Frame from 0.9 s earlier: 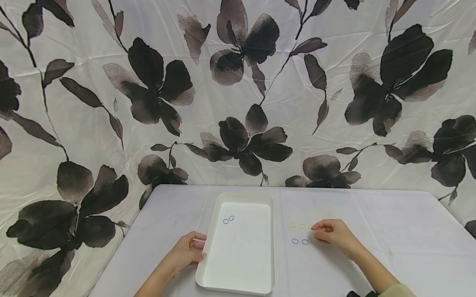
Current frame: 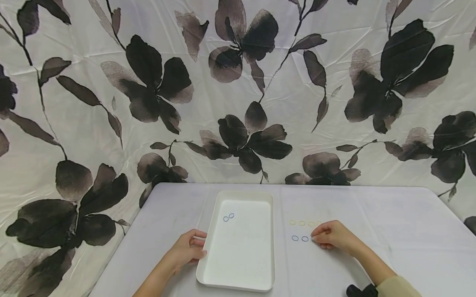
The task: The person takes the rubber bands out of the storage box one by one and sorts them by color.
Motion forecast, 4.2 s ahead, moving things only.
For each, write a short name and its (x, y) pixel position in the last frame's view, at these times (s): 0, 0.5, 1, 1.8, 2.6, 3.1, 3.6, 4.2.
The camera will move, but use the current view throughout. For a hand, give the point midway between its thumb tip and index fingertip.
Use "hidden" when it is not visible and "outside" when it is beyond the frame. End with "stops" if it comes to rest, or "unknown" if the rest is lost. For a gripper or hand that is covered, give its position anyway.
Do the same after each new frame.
right hand: (304, 236) (304, 237) (305, 229) (286, 212) (257, 207) (237, 212) (226, 210) (227, 213)

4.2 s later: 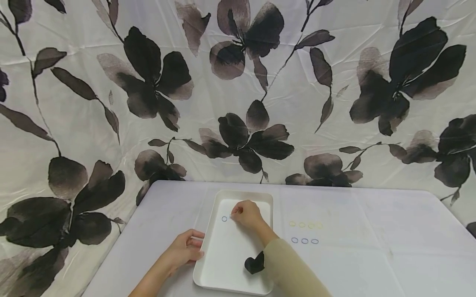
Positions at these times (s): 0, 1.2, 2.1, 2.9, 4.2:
blue rubber band: (231, 216) (246, 209) (259, 212) (277, 213) (308, 226)
right hand: (226, 214) (240, 208) (253, 210) (270, 210) (301, 222)

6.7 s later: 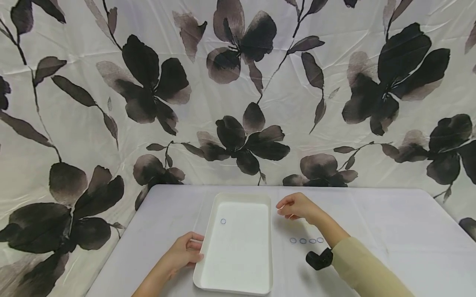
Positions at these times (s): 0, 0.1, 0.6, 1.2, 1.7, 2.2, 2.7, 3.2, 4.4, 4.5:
blue rubber band: (223, 221) (223, 221) (223, 221) (223, 221) (223, 221) (223, 221) (223, 222) (222, 223) (232, 217) (232, 217)
right hand: (270, 209) (266, 208) (247, 209) (230, 218) (219, 218) (217, 218) (218, 222) (219, 223) (226, 216) (227, 216)

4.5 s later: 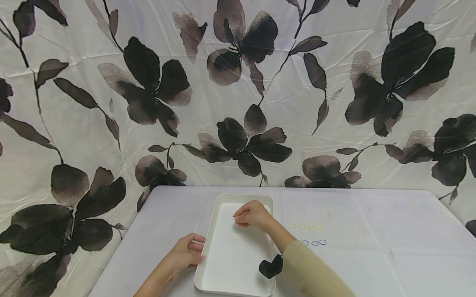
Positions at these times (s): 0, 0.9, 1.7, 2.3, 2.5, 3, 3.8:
blue rubber band: (234, 219) (252, 217) (281, 221) (302, 223) (309, 225) (323, 232) (331, 241)
right hand: (228, 217) (245, 215) (274, 219) (294, 222) (301, 224) (315, 231) (323, 237)

